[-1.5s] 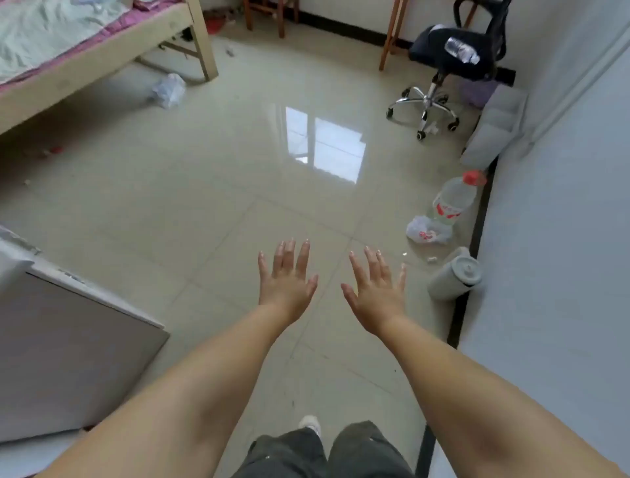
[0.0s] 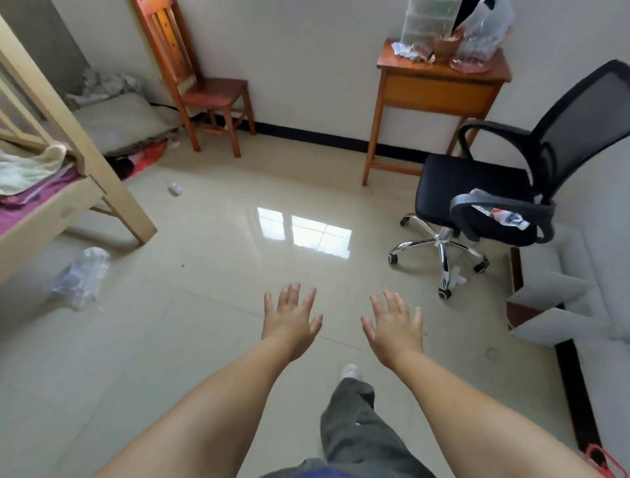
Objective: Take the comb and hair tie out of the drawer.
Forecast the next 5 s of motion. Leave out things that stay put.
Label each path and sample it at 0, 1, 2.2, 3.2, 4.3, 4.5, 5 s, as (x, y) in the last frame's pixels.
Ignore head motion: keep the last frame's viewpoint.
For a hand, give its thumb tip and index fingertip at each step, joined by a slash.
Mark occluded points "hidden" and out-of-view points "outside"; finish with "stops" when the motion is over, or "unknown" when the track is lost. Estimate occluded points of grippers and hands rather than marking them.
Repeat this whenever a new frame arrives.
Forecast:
pair of teal combs: hidden hidden (438, 10) (425, 29) (440, 19) (441, 18) (441, 11)
beige scrunchie with yellow hair tie: hidden hidden (416, 5) (416, 5) (425, 23) (428, 23) (425, 4)
left hand: (318, 311)/(309, 282) (371, 79)/(369, 72) outside (415, 25)/(415, 18) (420, 25)/(422, 23) (423, 26)/(425, 25) (424, 5)/(424, 6)
right hand: (364, 315)/(373, 292) (402, 83)/(410, 78) (426, 24)/(426, 19) (424, 30)/(434, 23) (444, 17)/(444, 21) (444, 18)/(445, 22) (442, 13)/(441, 15)

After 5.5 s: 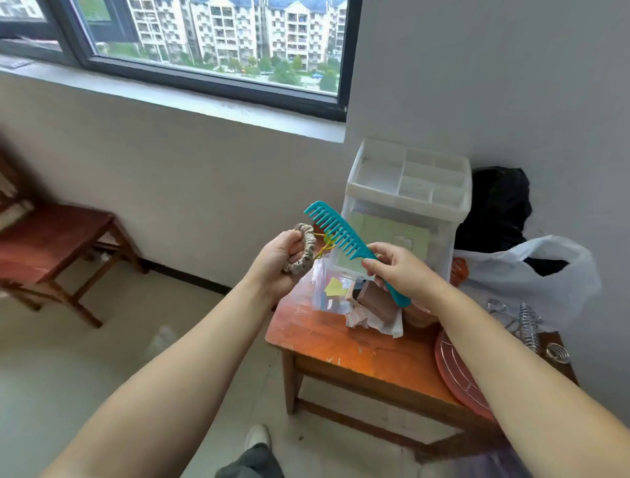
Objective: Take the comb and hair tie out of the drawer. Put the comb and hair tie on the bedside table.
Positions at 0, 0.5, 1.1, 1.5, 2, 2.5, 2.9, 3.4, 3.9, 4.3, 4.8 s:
pair of teal combs: (354, 248) (88, 342) hidden hidden hidden hidden hidden hidden hidden hidden hidden
beige scrunchie with yellow hair tie: (304, 248) (25, 383) hidden hidden hidden hidden hidden hidden hidden hidden hidden
left hand: (301, 238)/(301, 238) (36, 352)/(22, 355) unknown
right hand: (362, 262)/(355, 253) (128, 342)/(123, 324) unknown

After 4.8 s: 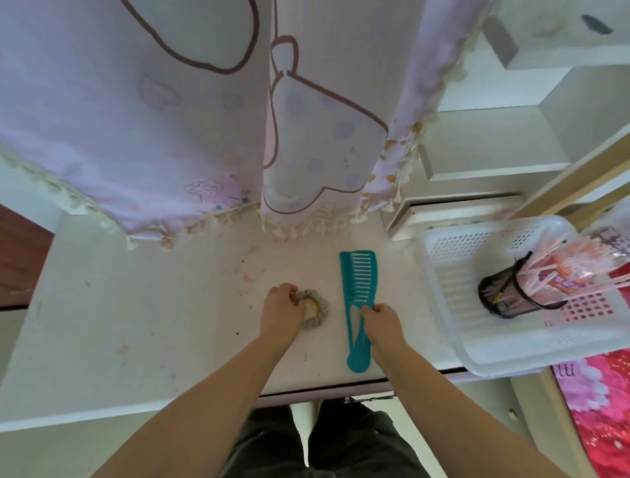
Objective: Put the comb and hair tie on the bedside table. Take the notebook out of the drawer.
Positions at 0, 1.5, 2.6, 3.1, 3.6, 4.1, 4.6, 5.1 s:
pair of teal combs: (359, 306) (359, 339) stops
left hand: (300, 299)/(296, 287) outside unknown
right hand: (364, 307)/(361, 311) outside unknown

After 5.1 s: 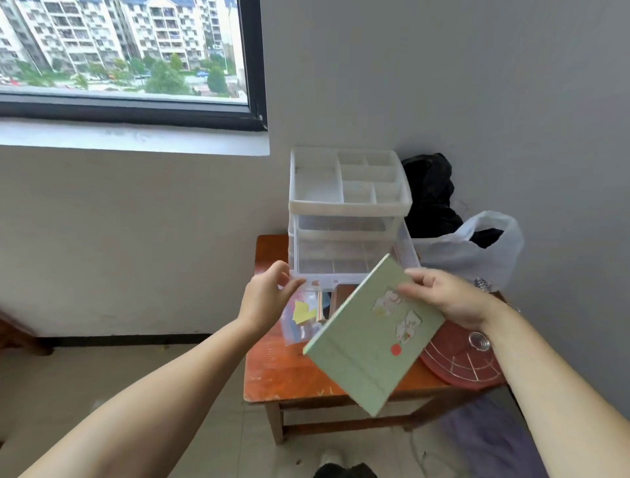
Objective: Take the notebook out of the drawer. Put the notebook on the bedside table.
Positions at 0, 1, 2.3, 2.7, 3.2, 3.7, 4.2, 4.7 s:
green cartoon notebook: (375, 335) (285, 266) hidden hidden hidden hidden hidden hidden
left hand: (303, 278)/(289, 278) (196, 270)/(222, 276) unknown
right hand: (394, 286)/(383, 290) (301, 231)/(295, 232) unknown

